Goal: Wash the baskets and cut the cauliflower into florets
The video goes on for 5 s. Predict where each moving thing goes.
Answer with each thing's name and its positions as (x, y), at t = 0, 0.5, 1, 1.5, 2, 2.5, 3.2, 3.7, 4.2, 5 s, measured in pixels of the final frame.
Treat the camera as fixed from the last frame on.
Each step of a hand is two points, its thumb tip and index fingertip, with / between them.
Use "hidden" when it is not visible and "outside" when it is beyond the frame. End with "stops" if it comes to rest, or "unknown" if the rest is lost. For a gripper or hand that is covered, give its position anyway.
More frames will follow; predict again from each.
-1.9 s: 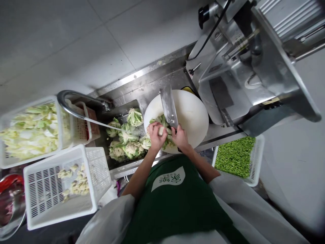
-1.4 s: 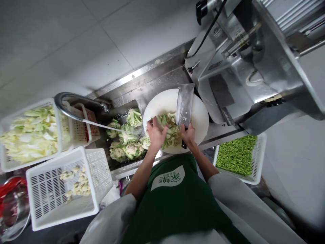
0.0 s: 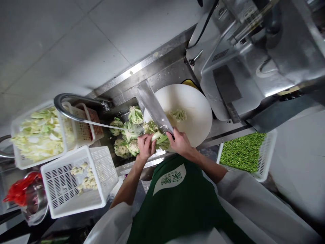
steel cleaver with black handle: (156, 112) (144, 114) (167, 108) (175, 104) (157, 112) (171, 109) (186, 95) (155, 118) (161, 124) (170, 110)
cauliflower head with stalk: (157, 136) (153, 132) (156, 132) (159, 130) (151, 132) (151, 130) (153, 129) (157, 136) (156, 135) (151, 131)
left hand: (154, 141)/(153, 134) (154, 138)/(153, 131) (164, 135)/(157, 129) (158, 132)/(157, 134) (158, 131)/(157, 134) (154, 133)/(147, 126) (162, 136)/(161, 131) (168, 149)/(167, 149) (169, 148)/(166, 149) (155, 140)/(148, 133)
right hand: (167, 132)/(168, 134) (160, 133)/(162, 133) (175, 127)/(178, 129) (178, 125)/(181, 126) (167, 129)/(170, 130) (175, 126)/(177, 128) (184, 118)/(187, 117) (174, 135)/(177, 136) (175, 141)/(178, 142) (178, 127)/(181, 129)

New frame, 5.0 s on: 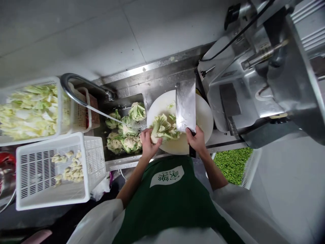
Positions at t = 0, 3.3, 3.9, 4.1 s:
steel cleaver with black handle: (186, 110) (191, 103) stops
right hand: (185, 128)/(186, 131) (103, 217)/(111, 219) (74, 238)/outside outside

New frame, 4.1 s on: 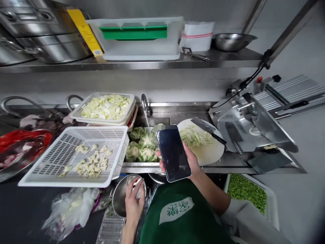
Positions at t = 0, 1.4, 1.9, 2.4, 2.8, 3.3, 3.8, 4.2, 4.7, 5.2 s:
black-screen smartphone: (173, 153) (220, 52) (213, 49) (213, 54) stops
small cauliflower leaf scrap: hidden hidden hidden hidden (202, 124) (167, 175) hidden hidden hidden hidden
left hand: (142, 185)/(144, 179) (188, 142)/(189, 138) (193, 137)/(194, 131) (194, 137)/(194, 130) (194, 136)/(193, 129) (164, 167)/(167, 167) unknown
right hand: (181, 139)/(160, 146) (224, 43)/(229, 43) (221, 42)/(224, 46) (203, 123)/(203, 123) (202, 127)/(206, 129) (175, 165)/(171, 163) (185, 174)/(181, 175) (222, 150)/(219, 147) (222, 141)/(218, 135) (223, 138)/(222, 135)

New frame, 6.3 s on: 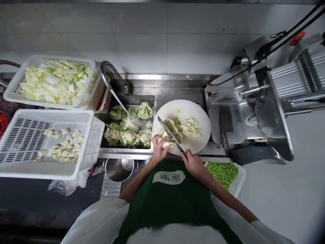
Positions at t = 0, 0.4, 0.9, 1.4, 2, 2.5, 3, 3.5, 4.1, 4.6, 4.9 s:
steel cleaver with black handle: (170, 134) (165, 127) (164, 125) (161, 129) (166, 119) (170, 119) (175, 113) (186, 115) (187, 135) (173, 144) (176, 145)
cauliflower head with stalk: (167, 135) (164, 133) (162, 139) (159, 139) (145, 137) hidden hidden hidden hidden hidden hidden
left hand: (169, 145)/(166, 142) (168, 144)/(166, 142) (162, 149)/(161, 148) (160, 148)/(158, 147) (143, 145)/(141, 147) unknown
right hand: (182, 155)/(185, 156) (177, 145)/(179, 146) (173, 141)/(175, 142) (171, 146)/(174, 146) (172, 133)/(172, 135) (170, 134)/(173, 138) (170, 130)/(175, 135) (181, 131)/(179, 135) (197, 157)/(201, 160) (186, 164)/(188, 166) (189, 168)/(190, 170)

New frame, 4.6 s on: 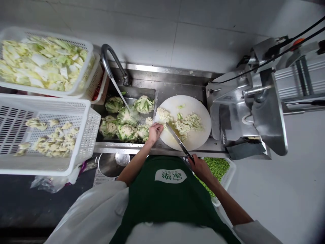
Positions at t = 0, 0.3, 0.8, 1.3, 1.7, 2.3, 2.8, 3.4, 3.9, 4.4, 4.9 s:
steel cleaver with black handle: (177, 140) (181, 140) (187, 141) (175, 139) (173, 137) (175, 138) (172, 135) (171, 133) (175, 128) (168, 132) (166, 130)
large cauliflower floret cluster: (164, 116) (164, 117) (164, 118) (161, 118) (159, 118) (160, 122) (159, 125) (159, 126) (164, 127) (160, 128) (161, 127)
left hand: (164, 128)/(164, 128) (164, 126)/(164, 123) (161, 120)/(160, 114) (167, 128)/(168, 129) (167, 129)/(167, 129) (158, 122)/(160, 119) (162, 126)/(160, 121) (161, 126)/(161, 123) (161, 130)/(161, 126) stops
right hand: (189, 159)/(191, 161) (192, 162)/(193, 164) (194, 166)/(195, 168) (181, 160)/(182, 162) (177, 155)/(179, 157) (182, 158)/(184, 159) (178, 155)/(179, 156) (179, 150)/(180, 152) (183, 146)/(185, 148) (176, 151)/(178, 154) (173, 147)/(176, 148)

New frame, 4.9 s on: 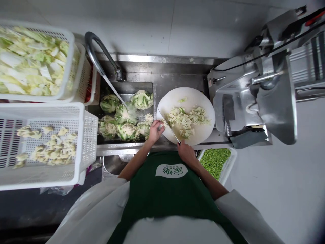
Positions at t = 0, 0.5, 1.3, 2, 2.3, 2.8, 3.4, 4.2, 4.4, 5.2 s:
steel cleaver with black handle: (170, 127) (209, 121) (179, 94) (181, 97) (208, 102) (200, 105) (187, 106) (184, 103) (181, 103) (208, 109)
left hand: (163, 126)/(164, 125) (175, 119)/(179, 113) (173, 112)/(173, 113) (170, 111)/(171, 112) (180, 118)/(186, 115) (183, 119)/(182, 118) (183, 121)/(181, 119) (181, 116)/(183, 116) (180, 117)/(182, 117) (185, 119)/(188, 117)
right hand: (178, 144)/(181, 145) (207, 141)/(206, 145) (183, 114)/(184, 116) (184, 115)/(184, 118) (204, 121)/(203, 124) (199, 125)/(199, 127) (187, 126)/(188, 128) (188, 121)/(189, 123) (186, 120)/(186, 122) (206, 129)/(205, 131)

